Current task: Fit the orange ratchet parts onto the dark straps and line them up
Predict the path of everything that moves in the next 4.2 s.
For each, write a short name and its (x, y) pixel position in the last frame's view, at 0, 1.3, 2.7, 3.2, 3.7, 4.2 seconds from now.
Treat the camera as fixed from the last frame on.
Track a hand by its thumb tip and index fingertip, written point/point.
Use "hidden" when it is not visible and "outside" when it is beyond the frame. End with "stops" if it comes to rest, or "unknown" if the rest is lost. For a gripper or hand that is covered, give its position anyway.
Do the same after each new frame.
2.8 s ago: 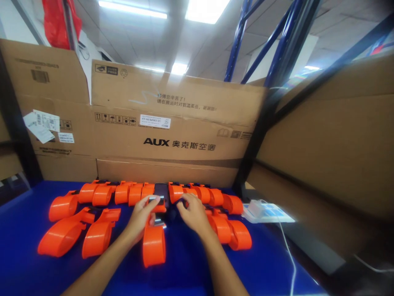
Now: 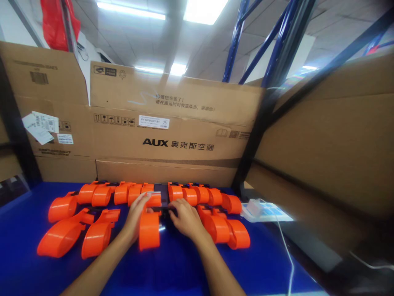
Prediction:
orange plastic ratchet part: (150, 228) (158, 238) (147, 221) (160, 222) (158, 223) (120, 241)
left hand: (150, 195)/(152, 195) (158, 200)/(159, 194) (143, 191)/(145, 190) (149, 193)/(152, 190) (155, 242)/(161, 206) (107, 258)/(131, 223)
right hand: (172, 211)/(169, 209) (172, 195)/(173, 196) (161, 215)/(156, 208) (166, 215)/(161, 210) (170, 206)/(161, 206) (180, 201)/(163, 204)

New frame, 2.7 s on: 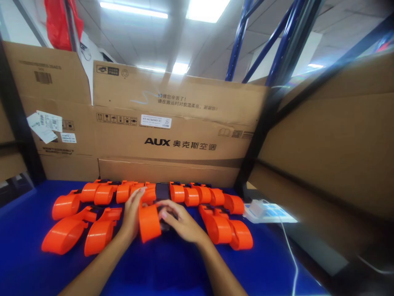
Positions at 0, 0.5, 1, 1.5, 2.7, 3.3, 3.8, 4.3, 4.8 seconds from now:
orange plastic ratchet part: (149, 220) (162, 221) (160, 222) (122, 239) (122, 233) stops
orange plastic ratchet part: (105, 194) (105, 194) (105, 194) (105, 194) (107, 194) (143, 191) (166, 215) (167, 220) (163, 227)
left hand: (145, 190)/(147, 189) (150, 193)/(154, 189) (157, 241)/(163, 205) (110, 256)/(133, 222) (106, 200)/(121, 180) (140, 202)/(154, 178) (171, 225)/(177, 200) (166, 190)/(166, 194) (163, 194)/(162, 199)
right hand: (162, 214)/(158, 207) (168, 214)/(163, 209) (172, 205)/(163, 206) (182, 200)/(165, 203) (177, 200)/(166, 205) (176, 193)/(172, 186) (172, 199)/(171, 192) (173, 196)/(171, 197) (172, 204)/(176, 212)

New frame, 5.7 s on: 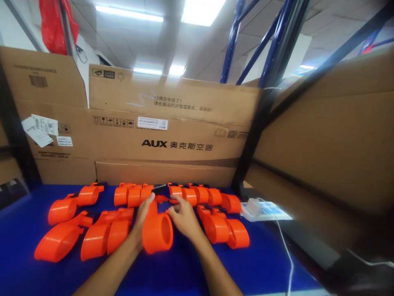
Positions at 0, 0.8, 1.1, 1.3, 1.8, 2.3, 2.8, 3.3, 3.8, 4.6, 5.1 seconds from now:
orange plastic ratchet part: (157, 230) (148, 234) (154, 235) (158, 236) (164, 240) (164, 243) (161, 237) (162, 238) (162, 240) stops
right hand: (170, 208)/(167, 206) (183, 233)/(180, 235) (177, 218)/(176, 218) (170, 207)/(170, 193) (170, 207)/(168, 194) (169, 207)/(166, 199) (168, 208)/(165, 194) (172, 212)/(166, 192) (173, 211)/(167, 196) (180, 197)/(176, 198) (182, 215)/(179, 215)

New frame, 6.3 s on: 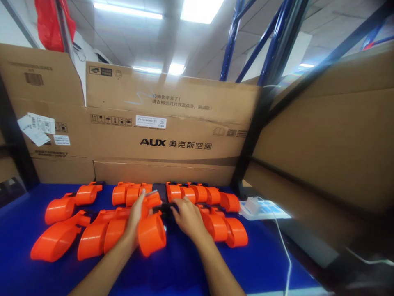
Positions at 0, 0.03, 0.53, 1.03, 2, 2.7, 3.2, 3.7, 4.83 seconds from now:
orange plastic ratchet part: (152, 232) (151, 231) (156, 238) (163, 241) hidden hidden (166, 207) (111, 179) (105, 196)
right hand: (174, 207)/(171, 202) (173, 208)/(171, 203) (173, 200)/(169, 200) (170, 198)/(168, 198) (181, 191)/(179, 193) (163, 207)/(159, 207) (168, 200)/(166, 192) (177, 192)/(168, 192) (180, 191)/(171, 198)

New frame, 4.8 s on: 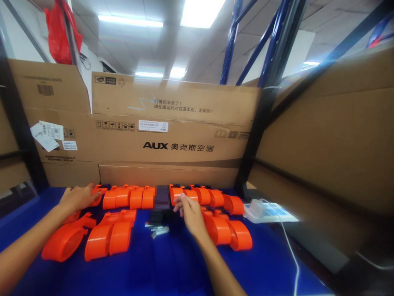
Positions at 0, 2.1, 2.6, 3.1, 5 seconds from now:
orange plastic ratchet part: (95, 197) hidden (151, 196) (174, 218) (156, 237)
right hand: (182, 193)/(174, 201) (177, 196)/(170, 206) (172, 200)/(170, 192) (179, 194)/(173, 200) (180, 221)/(180, 224)

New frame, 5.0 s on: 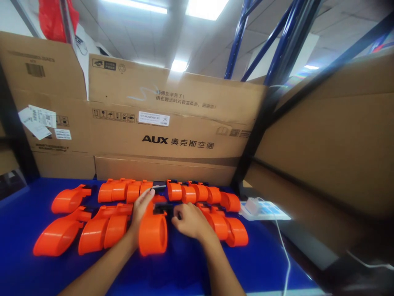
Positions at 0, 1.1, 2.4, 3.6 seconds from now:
orange plastic ratchet part: (153, 232) (162, 241) (159, 235) (158, 240)
left hand: (154, 191)/(156, 192) (164, 196)/(164, 200) (162, 193)/(161, 196) (161, 194)/(161, 197)
right hand: (177, 216)/(177, 219) (169, 205)/(165, 199) (169, 206)/(165, 194) (186, 192)/(182, 198)

